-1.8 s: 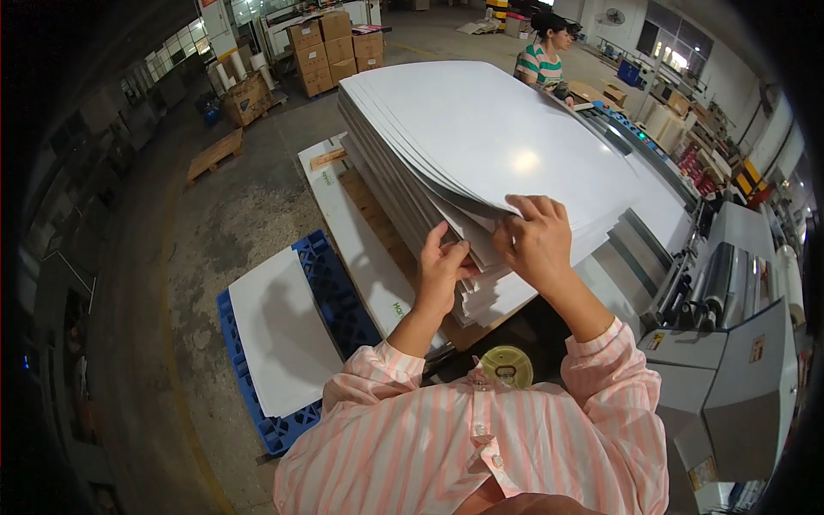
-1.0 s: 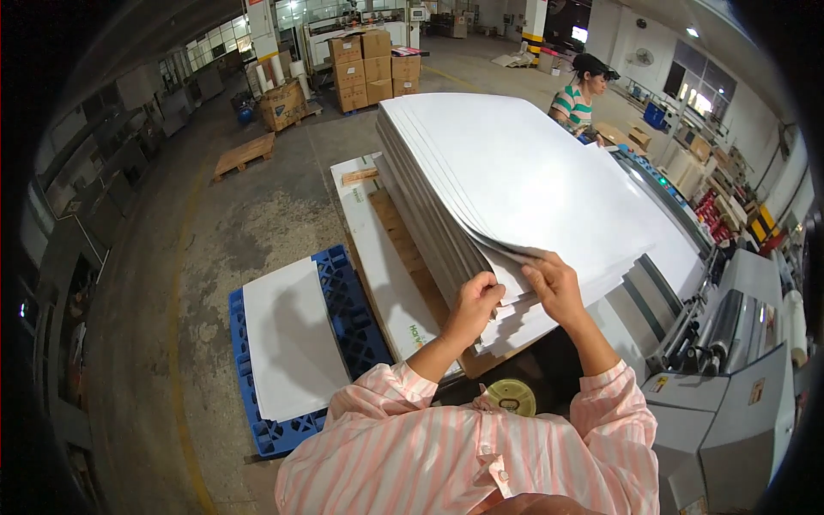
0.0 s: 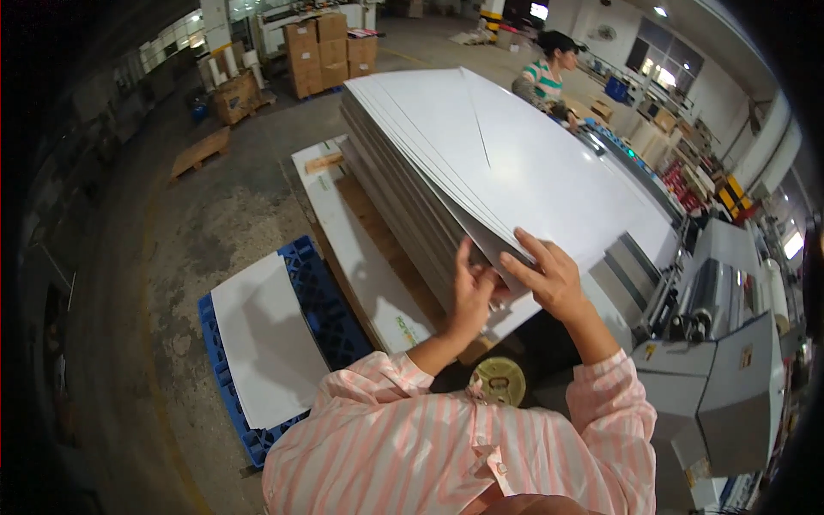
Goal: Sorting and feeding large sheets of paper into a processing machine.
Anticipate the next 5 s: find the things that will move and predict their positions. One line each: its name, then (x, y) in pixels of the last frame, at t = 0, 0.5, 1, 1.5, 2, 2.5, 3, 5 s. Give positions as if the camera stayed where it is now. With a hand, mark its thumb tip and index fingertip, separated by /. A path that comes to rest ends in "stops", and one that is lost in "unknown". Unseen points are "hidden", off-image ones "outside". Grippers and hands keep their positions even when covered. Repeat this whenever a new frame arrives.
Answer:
bunch of large white paper sheets: (483, 157) (505, 167) (510, 161) (511, 167) (510, 167) (503, 139) (504, 156) (514, 163)
left hand: (493, 268)/(473, 239) (493, 250)/(469, 239) (491, 264)/(477, 243) (485, 264)/(487, 259) (495, 300)/(495, 278) (512, 286)/(506, 266) (482, 258)/(463, 238) (487, 262)/(489, 265)
right hand: (532, 272)/(510, 251) (524, 270)/(518, 251) (527, 250)/(523, 243) (532, 270)/(513, 258) (522, 266)/(521, 250) (541, 218)/(536, 224) (526, 261)/(522, 252) (519, 254)/(518, 252)

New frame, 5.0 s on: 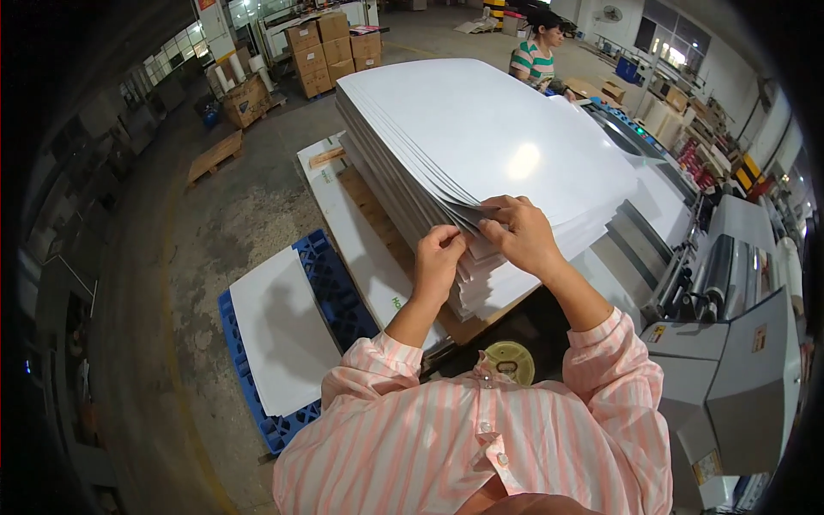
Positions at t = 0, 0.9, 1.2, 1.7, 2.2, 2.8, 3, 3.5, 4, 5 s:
bunch of large white paper sheets: (480, 135) (467, 110) (472, 132) (475, 138) (478, 113) (475, 139) (475, 140) (475, 137) (499, 119) (474, 138)
left hand: (463, 236)/(466, 239) (469, 239)/(471, 242) (467, 239)/(469, 243) (465, 236)/(468, 241) (469, 242)/(460, 256) (470, 251)/(466, 253) (460, 241)/(461, 224) (460, 240)/(463, 226) (461, 246)/(462, 226) (455, 226)/(452, 213)
right hand: (489, 225)/(491, 224) (539, 163)/(522, 170) (495, 226)/(488, 209) (496, 232)/(489, 215) (550, 159)/(528, 168) (501, 244)/(480, 226) (494, 250)/(488, 228) (499, 237)/(492, 219) (524, 188)/(523, 192) (490, 253)/(486, 228)

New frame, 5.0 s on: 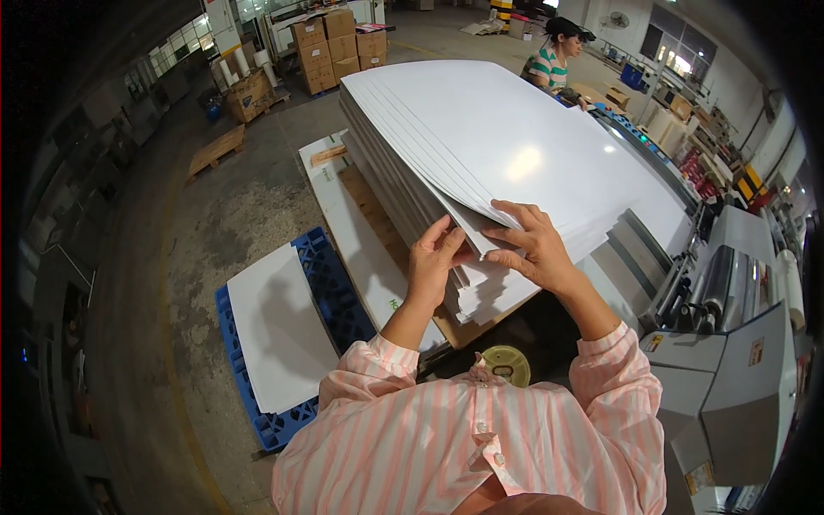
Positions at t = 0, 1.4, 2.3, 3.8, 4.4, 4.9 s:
bunch of large white paper sheets: (482, 142) (492, 142) (490, 137) (509, 149) (508, 154) (527, 138)
left hand: (459, 229)/(456, 216) (459, 238)/(470, 238) (464, 243)/(469, 246) (458, 249)/(466, 239) (461, 242)/(466, 253) (426, 234)/(425, 227)
right hand: (494, 258)/(490, 232) (506, 237)/(503, 228) (502, 237)/(502, 226) (496, 225)/(499, 222) (492, 280)/(502, 263) (760, 385)/(776, 382)

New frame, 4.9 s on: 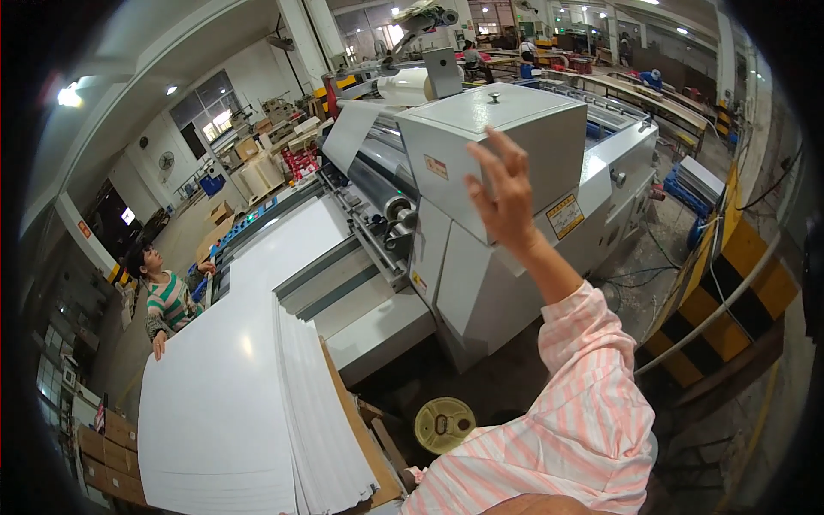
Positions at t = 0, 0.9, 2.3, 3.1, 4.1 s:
left hand: outside/(280, 512) (286, 496)/(292, 494) (273, 443)/(277, 444) (277, 464)/(279, 465) (279, 484)/(277, 484)
right hand: (470, 180)/(471, 151) (497, 171)/(493, 137) (499, 176)/(492, 141) (495, 174)/(490, 139) (493, 165)/(482, 138)

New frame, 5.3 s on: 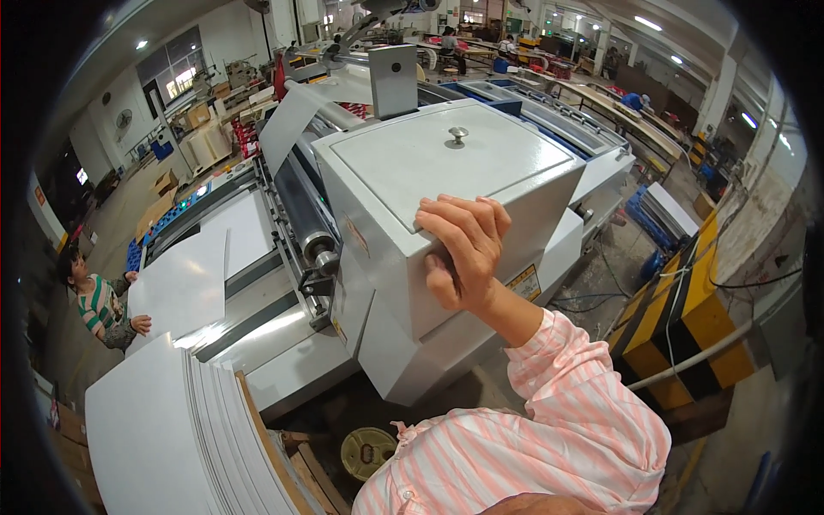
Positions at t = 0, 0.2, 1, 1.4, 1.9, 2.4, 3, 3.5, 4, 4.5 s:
bunch of large white paper sheets: (148, 438) (148, 438) (148, 438) (148, 438) (148, 438) (148, 438) (148, 438) (148, 438) (158, 473) (151, 494)
left hand: outside outside outside outside (241, 512)/(231, 511) (252, 513)/(239, 511) outside outside outside outside
right hand: (436, 260)/(428, 220) (440, 261)/(433, 219) (436, 262)/(428, 221) (436, 260)/(428, 221) (435, 261)/(427, 222) (431, 263)/(425, 220) (419, 254)/(419, 214) (400, 299)/(404, 270) outside outside

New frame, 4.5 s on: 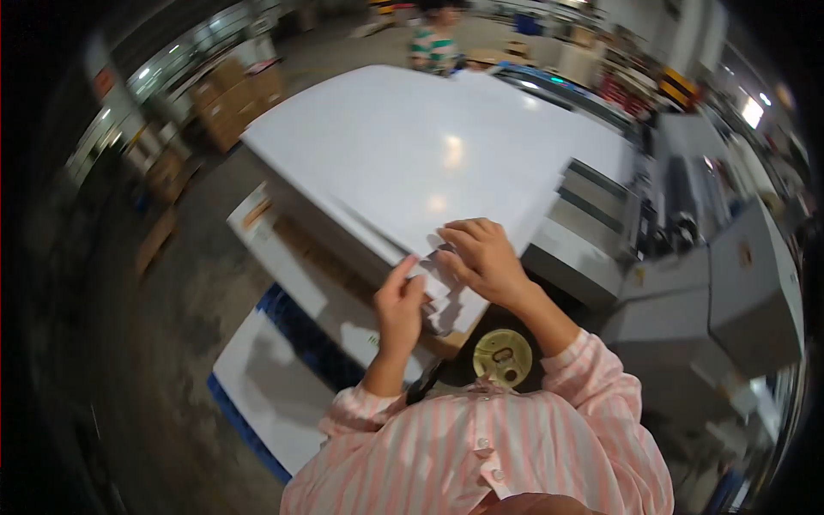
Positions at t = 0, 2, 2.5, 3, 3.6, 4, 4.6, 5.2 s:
bunch of large white paper sheets: (406, 154) (387, 129) (391, 153) (387, 150) (400, 157) (398, 154) (406, 130) (396, 128)
left hand: (419, 277)/(414, 259) (426, 274)/(436, 283) (420, 273)/(421, 259) (409, 277)/(381, 257) (413, 270)/(398, 251) (413, 271)/(389, 254) (423, 281)/(413, 262) (434, 311)/(428, 284)
right hand: (446, 258)/(446, 236) (465, 178)/(452, 187) (442, 265)/(433, 240) (444, 249)/(426, 231) (433, 270)/(441, 264) (441, 260)/(440, 247) (455, 214)/(441, 197) (464, 172)/(449, 187)

